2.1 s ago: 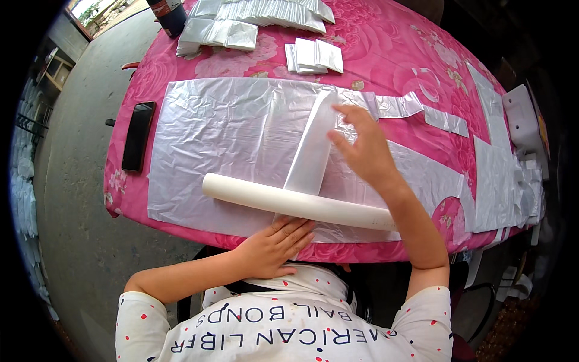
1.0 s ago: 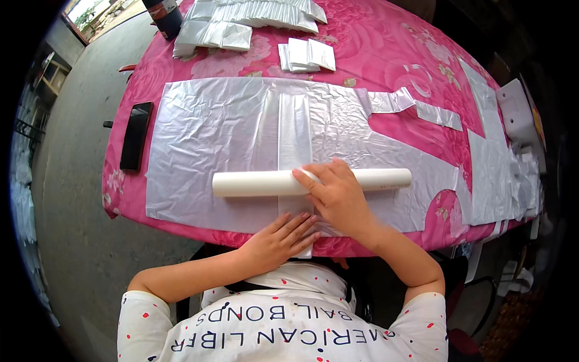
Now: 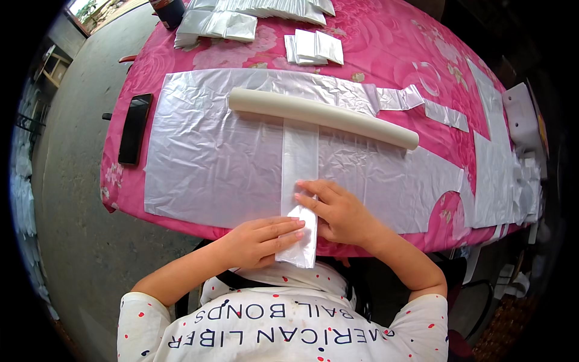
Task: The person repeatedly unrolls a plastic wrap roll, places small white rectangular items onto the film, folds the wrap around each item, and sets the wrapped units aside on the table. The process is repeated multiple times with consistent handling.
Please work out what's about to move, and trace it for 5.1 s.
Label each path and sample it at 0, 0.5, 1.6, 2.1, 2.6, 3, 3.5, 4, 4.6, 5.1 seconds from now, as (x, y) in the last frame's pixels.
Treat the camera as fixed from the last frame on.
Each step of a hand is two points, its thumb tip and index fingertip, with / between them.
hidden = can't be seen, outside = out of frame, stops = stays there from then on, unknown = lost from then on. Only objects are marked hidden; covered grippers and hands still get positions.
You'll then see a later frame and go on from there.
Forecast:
thin white plastic apron: (299, 176) (302, 184) (303, 152) (298, 187) (293, 176) (292, 171) (300, 171) (295, 171) (245, 228) (250, 223)
left hand: (278, 250)/(302, 232) (283, 213)/(294, 182) (291, 194)/(299, 163) (278, 223)/(298, 208) (283, 197)/(277, 167) (281, 178)/(266, 139) (318, 205)/(294, 150) (311, 212)/(288, 156) (223, 248)/(228, 243) (235, 248)/(238, 245)
right hand: (318, 217)/(298, 197) (316, 201)/(307, 188) (318, 180)/(307, 156) (317, 208)/(305, 197) (314, 184)/(313, 184) (310, 175)/(316, 188) (312, 178)/(317, 187) (317, 188)/(322, 173) (208, 257)/(196, 226) (212, 248)/(201, 217)

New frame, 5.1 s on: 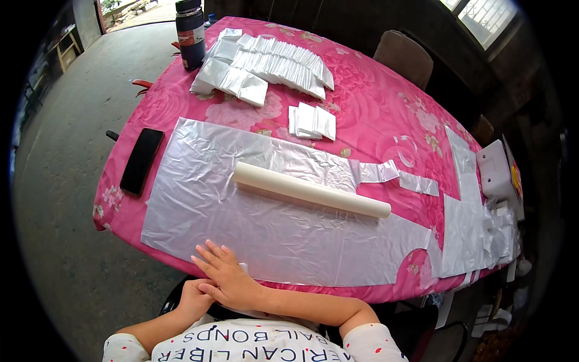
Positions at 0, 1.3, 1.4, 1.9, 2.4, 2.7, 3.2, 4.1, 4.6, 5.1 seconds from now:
white plastic tube: (312, 192) (310, 192) (307, 195) (330, 240) (343, 240) (345, 242) (357, 245) (343, 245) stops
thin white plastic apron: (241, 269) (335, 125) stops
thin white plastic apron: (267, 208) (267, 208) (267, 208) (267, 208) (280, 207) (286, 208) (280, 209) (266, 199) (258, 200) (257, 200)
left hand: (222, 289)/(224, 287) (241, 284)/(247, 268) (258, 282)/(268, 265) (333, 278)/(346, 242) (341, 270)/(352, 239) (342, 270)/(353, 240) (298, 242)/(297, 237) (288, 229)/(307, 212) (324, 248)/(328, 220) (323, 248)/(328, 220)
right hand: (203, 286)/(196, 257) (342, 195)/(345, 181) (351, 215)/(355, 199) (367, 259)/(373, 238) (429, 252)/(431, 247) (435, 251)/(436, 251) (313, 310)/(316, 296) (324, 308)/(327, 306) (330, 258)/(341, 260) (390, 165)/(385, 159)

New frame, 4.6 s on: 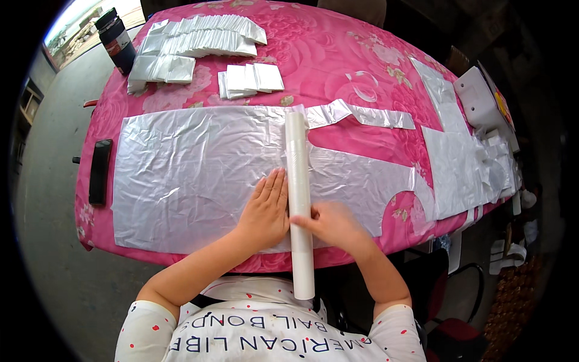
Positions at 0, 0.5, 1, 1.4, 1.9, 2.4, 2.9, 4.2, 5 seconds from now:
white plastic tube: (299, 201) (299, 200) (299, 200) (299, 200) (299, 200) (296, 201) (255, 200) (132, 185) (193, 209)
thin white plastic apron: (226, 176) (225, 176) (227, 175) (220, 177) (219, 172) (220, 177) (252, 179) (173, 144) (212, 186)
left hand: (286, 209)/(284, 178) (285, 209)/(284, 177) (288, 209)/(286, 178) (288, 209)/(286, 178) (291, 209)/(290, 177) (267, 126)/(278, 129) (218, 128)/(228, 127) (134, 289)/(177, 254) (175, 259)/(202, 260)
right hand: (292, 219)/(311, 218) (345, 104)/(339, 99) (449, 116)/(444, 107) (348, 73)/(332, 64) (132, 225)/(132, 197) (295, 216)/(291, 190) (220, 235)/(212, 216) (114, 176)/(117, 165) (190, 174)/(197, 166)

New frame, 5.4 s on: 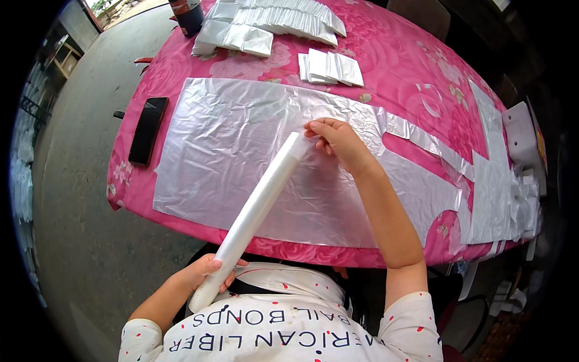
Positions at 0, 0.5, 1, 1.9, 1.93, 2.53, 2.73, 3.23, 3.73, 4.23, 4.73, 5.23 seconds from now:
white plastic tube: (252, 215) (255, 219) (271, 273) (307, 203) (307, 205) (352, 180) (316, 202) (319, 111) (318, 138) stops
thin white plastic apron: (263, 197) (275, 194) (343, 169) (304, 162) (305, 162) (302, 177) (301, 171) (300, 182) (300, 190) (307, 175) (304, 161) (307, 167)
left hand: (219, 263)/(244, 265) (221, 275)/(239, 266) (208, 290)/(220, 269) (297, 274)/(312, 236) (298, 275)/(312, 237) (284, 262)/(309, 226) (290, 258)/(313, 239) (288, 259)/(310, 246) (280, 252)/(299, 233) (288, 210)/(291, 182) (306, 228)/(302, 184) (294, 205)/(301, 174)
right hand: (313, 123)/(307, 128) (328, 132)/(329, 134) (388, 112)/(387, 112) (314, 183)/(312, 155) (309, 200)/(305, 173) (354, 196)/(354, 171) (314, 213)/(302, 194) (320, 128)/(309, 110) (314, 224)/(299, 205) (315, 194)/(313, 193) (313, 194)/(320, 187) (323, 187)/(311, 166)

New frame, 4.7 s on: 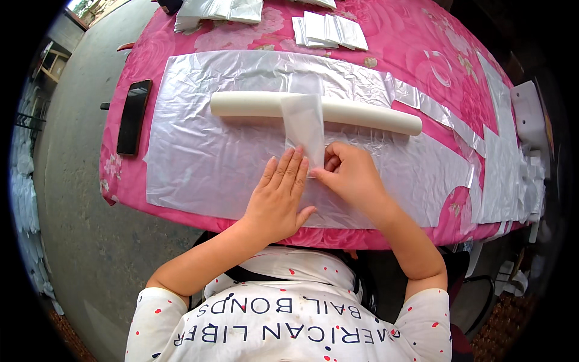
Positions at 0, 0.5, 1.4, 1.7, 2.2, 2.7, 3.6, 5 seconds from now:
thin white plastic apron: (305, 134) (308, 140) (302, 192) (301, 191) (295, 166) (303, 165) hidden (362, 36)
left hand: (310, 208)/(304, 161) (296, 184)/(303, 150) (286, 227)/(299, 211) (284, 219)/(297, 202) (277, 181)/(257, 141) (317, 199)/(295, 144) (239, 252)/(246, 244) (255, 237)/(259, 218)
right hand: (317, 171)/(324, 163) (328, 162)/(313, 139) (324, 216)/(313, 206) (325, 206)/(318, 197) (312, 168)/(320, 182) (310, 168)/(318, 180) (244, 198)/(244, 156) (366, 90)/(370, 76)

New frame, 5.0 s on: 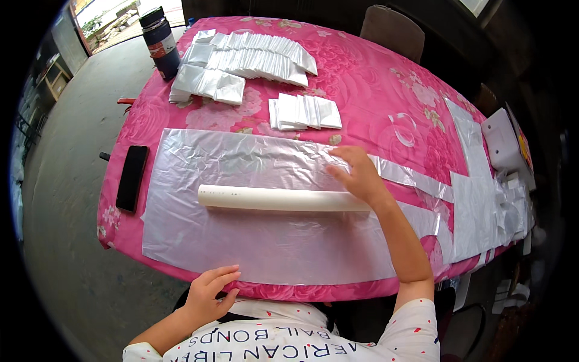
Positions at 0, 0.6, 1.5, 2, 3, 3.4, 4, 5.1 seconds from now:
white plastic tube: (289, 200) (332, 241) (346, 242) (346, 244) (355, 248) (338, 242) stops
thin white plastic apron: (271, 217) (271, 217) (332, 226) (310, 220) (295, 219) (270, 211) (281, 217) (285, 216)
left hand: (237, 291)/(239, 276) (330, 274)/(328, 243) (342, 280)/(339, 260) (347, 280)/(341, 263) (278, 237)/(279, 234) (190, 207)/(193, 202) (322, 244)/(329, 216) (323, 248)/(327, 216)
right hand: (331, 166)/(335, 151) (379, 247)/(384, 227) (448, 240)/(450, 236) (439, 233)/(442, 228) (315, 306)/(332, 290) (322, 308)/(340, 297) (322, 306)/(336, 300) (471, 164)/(466, 156)

